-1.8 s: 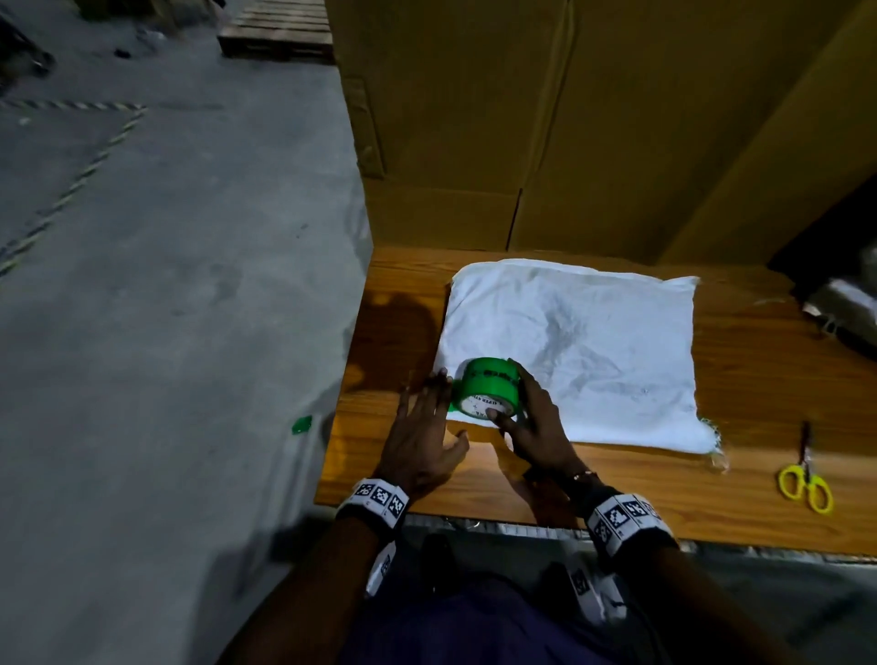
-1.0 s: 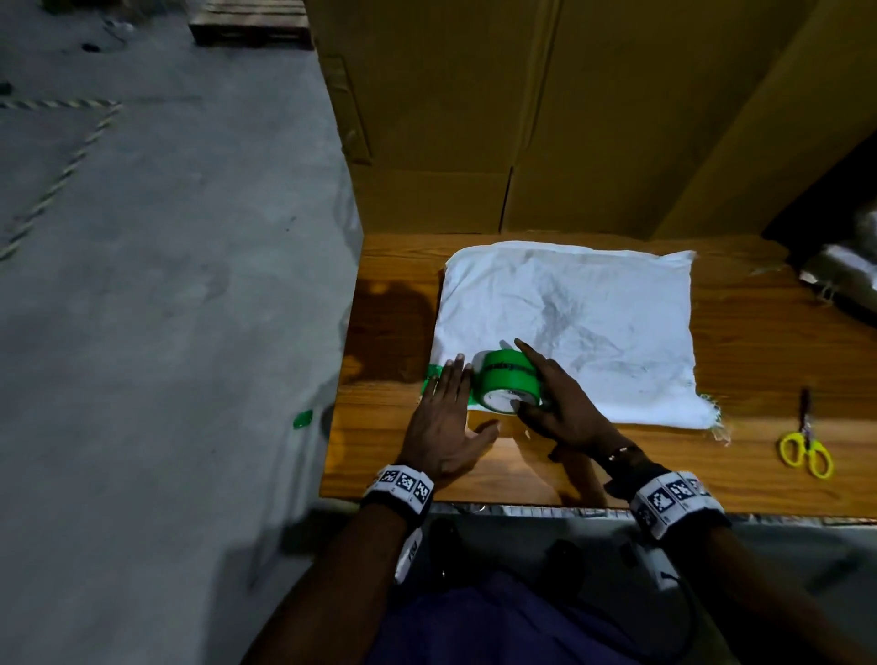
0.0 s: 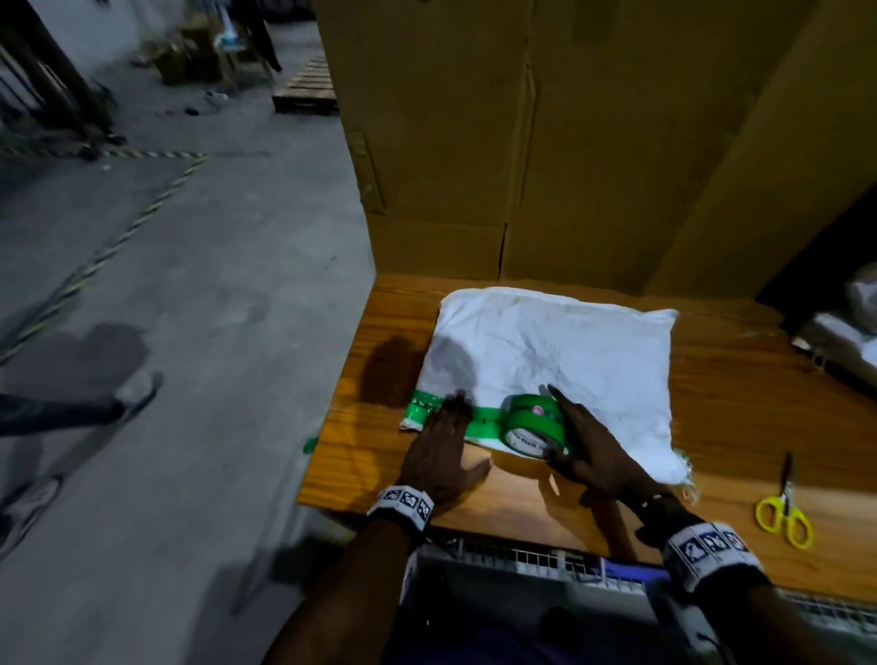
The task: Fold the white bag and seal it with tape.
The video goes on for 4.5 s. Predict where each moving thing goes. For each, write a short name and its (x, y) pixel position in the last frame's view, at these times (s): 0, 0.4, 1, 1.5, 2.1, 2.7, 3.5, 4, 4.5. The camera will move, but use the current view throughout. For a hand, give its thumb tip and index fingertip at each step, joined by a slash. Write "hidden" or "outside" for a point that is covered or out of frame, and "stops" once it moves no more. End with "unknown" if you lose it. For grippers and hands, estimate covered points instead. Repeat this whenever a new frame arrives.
green tape roll: (533, 425) (541, 426) (574, 433) (589, 435) (599, 434) (623, 434) (645, 439) (685, 456) (727, 463)
left hand: (492, 458)/(467, 398) (512, 467)/(493, 407) (544, 475)/(521, 407) (580, 483)/(554, 416) (590, 477)/(560, 415) (588, 475)/(561, 410) (635, 497)/(612, 436) (659, 498)/(635, 430) (669, 503)/(641, 433)
right hand: (545, 450)/(553, 386) (560, 449)/(565, 391) (592, 450)/(600, 415) (617, 470)/(618, 426) (618, 462)/(630, 415) (650, 465)/(653, 413) (667, 460)/(670, 404) (702, 479)/(712, 418) (751, 482)/(749, 422)

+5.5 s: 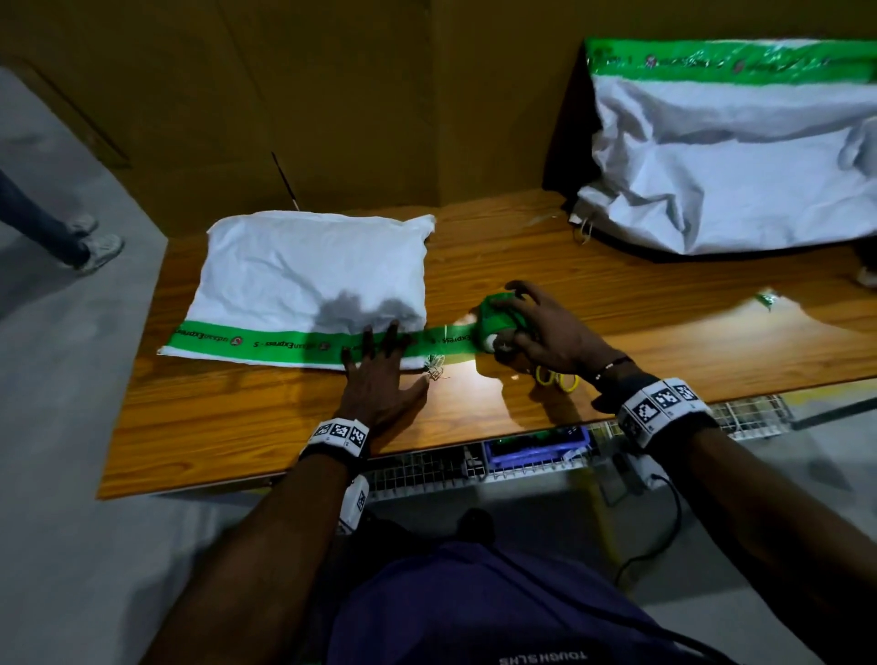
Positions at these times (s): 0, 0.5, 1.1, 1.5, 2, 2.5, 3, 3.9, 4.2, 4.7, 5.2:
small white woven bag: (308, 288) (307, 289) (299, 286) (296, 287) (291, 287) (286, 289) (287, 289) (288, 292) (298, 291) (303, 290) (295, 285)
green tape roll: (503, 324) (465, 326) (479, 326) stops
left hand: (429, 379)/(411, 328) (384, 377)/(365, 330) (365, 381)/(360, 336) (279, 387)/(283, 339) (228, 381)/(237, 338) (229, 377)/(244, 339) (247, 382)/(258, 344) (258, 356)/(255, 354) (307, 372)/(328, 340) (280, 379)/(294, 342) (234, 376)/(248, 342)
right hand: (504, 334)/(497, 300) (454, 341)/(443, 314) (382, 367)/(390, 346) (372, 360)/(385, 344) (314, 366)/(314, 340) (262, 374)/(279, 348) (271, 364)/(287, 346) (351, 359)/(367, 337) (373, 351)/(391, 333) (350, 360)/(359, 339) (257, 371)/(275, 346)

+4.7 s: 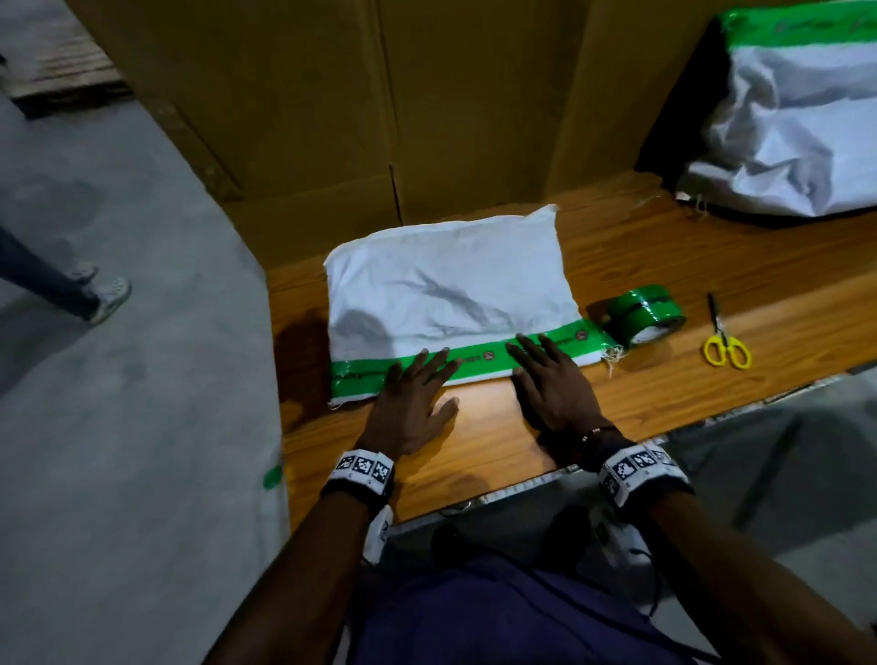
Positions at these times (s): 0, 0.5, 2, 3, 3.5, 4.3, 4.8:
yellow-handled scissors: (722, 337) (722, 337) (722, 337) (724, 332) (711, 317) (664, 377) (637, 381)
left hand: (450, 400)/(451, 359) (395, 405)/(400, 367) (507, 389)/(497, 348) (595, 365)/(576, 344) (587, 346)/(581, 352) (580, 355)/(575, 346) (581, 350)/(576, 351)
right hand: (520, 370)/(512, 347) (426, 396)/(425, 367) (539, 371)/(540, 345) (719, 344)/(732, 345) (718, 325)/(739, 333) (684, 385)/(683, 402) (662, 387)/(646, 404)

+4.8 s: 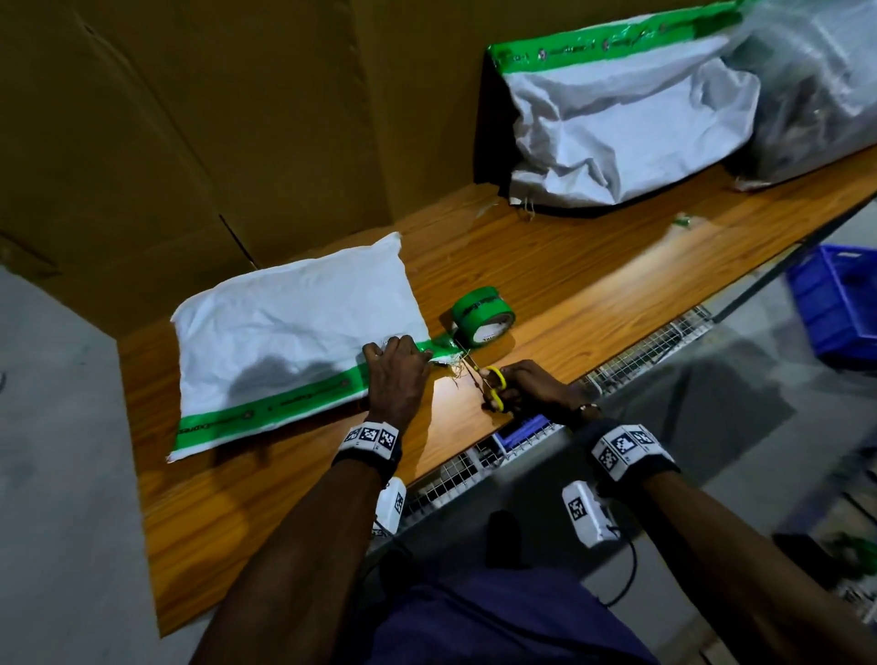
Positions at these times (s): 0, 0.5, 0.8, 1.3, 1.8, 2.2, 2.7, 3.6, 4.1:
small white woven bag: (297, 346) (300, 344) (301, 342) (300, 340) (303, 341) (293, 344) (275, 340) (271, 343) (265, 357)
yellow-handled scissors: (482, 377) (481, 376) (479, 375) (480, 374) (467, 367) (454, 376) (467, 372) (489, 374) (489, 374)
left hand: (427, 360)/(426, 361) (428, 356)/(426, 364) (428, 357)/(427, 363) (429, 355)/(427, 364) (430, 358)/(428, 362) (405, 381)/(406, 374) (386, 405)/(387, 392) (350, 406)/(342, 390) (341, 421)/(338, 404)
right hand: (501, 379)/(490, 397) (496, 377)/(488, 393) (493, 377)/(487, 394) (497, 376)/(487, 394) (478, 369)/(473, 383) (467, 371)/(472, 381) (479, 386)/(480, 377) (390, 373)/(403, 383) (386, 376)/(395, 376)

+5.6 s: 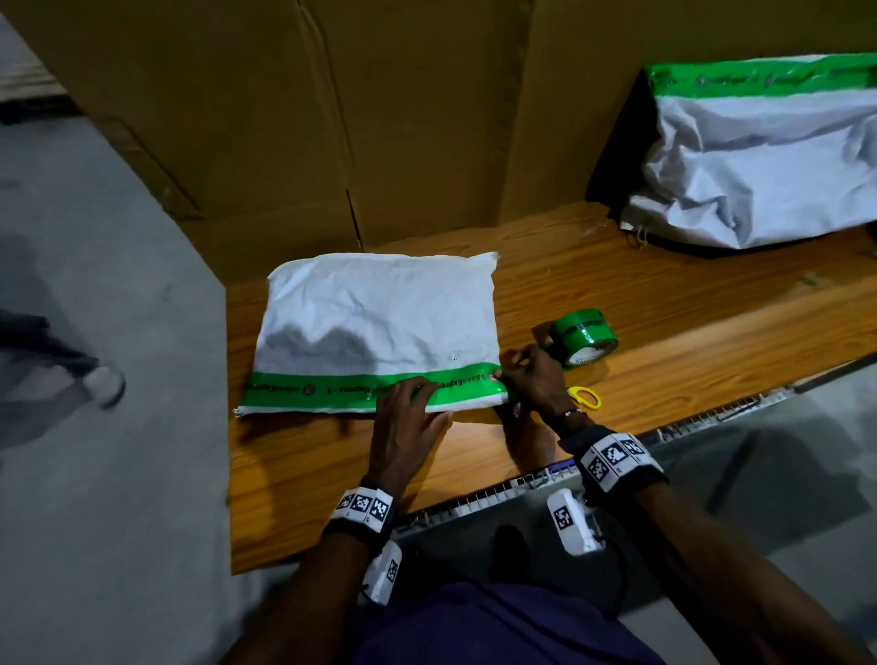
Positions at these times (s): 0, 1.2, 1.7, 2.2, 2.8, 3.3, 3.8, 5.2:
small white woven bag: (375, 333) (381, 339) (376, 325) (399, 352) (413, 379) (412, 380) (407, 377) (410, 393)
left hand: (446, 416)/(436, 389) (357, 430)/(362, 397) (330, 351)/(339, 330) (321, 242)/(317, 252) (361, 354)/(353, 350) (378, 354)/(358, 324) (387, 355)/(366, 317) (368, 399)/(352, 388)
right hand: (495, 375)/(512, 367) (448, 418)/(444, 389) (469, 355)/(463, 332) (461, 217)/(461, 216) (429, 320)/(426, 306) (378, 338)/(374, 317) (388, 330)/(386, 312) (453, 358)/(444, 346)

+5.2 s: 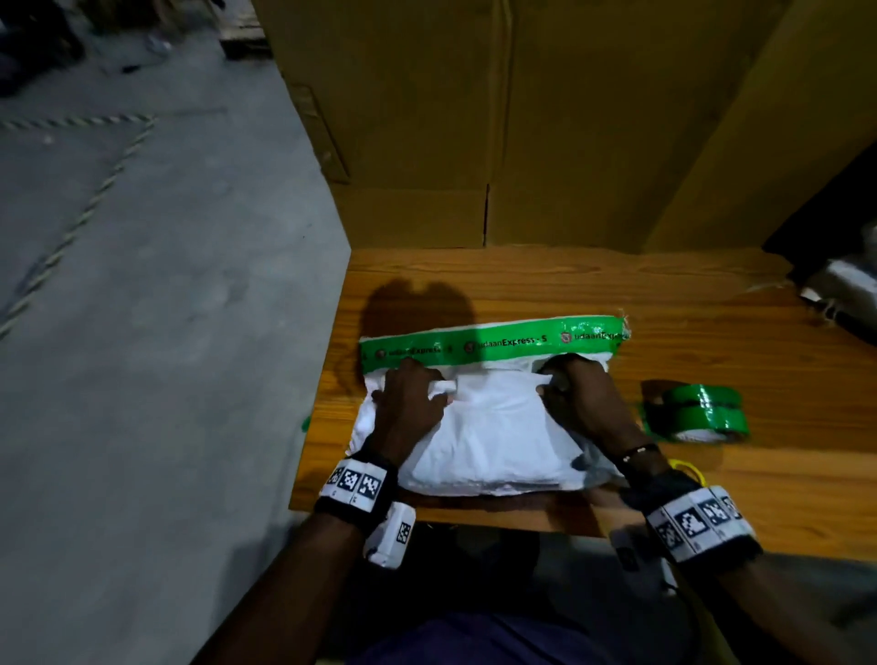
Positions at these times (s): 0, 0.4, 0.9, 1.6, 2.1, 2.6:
small white woven bag: (489, 407) (491, 369) (818, 387) outside outside outside
left hand: (446, 398)/(435, 382) (453, 352)/(454, 341) (795, 367)/(809, 344) outside outside outside
right hand: (544, 389)/(539, 372) (578, 367)/(575, 352) outside outside outside outside

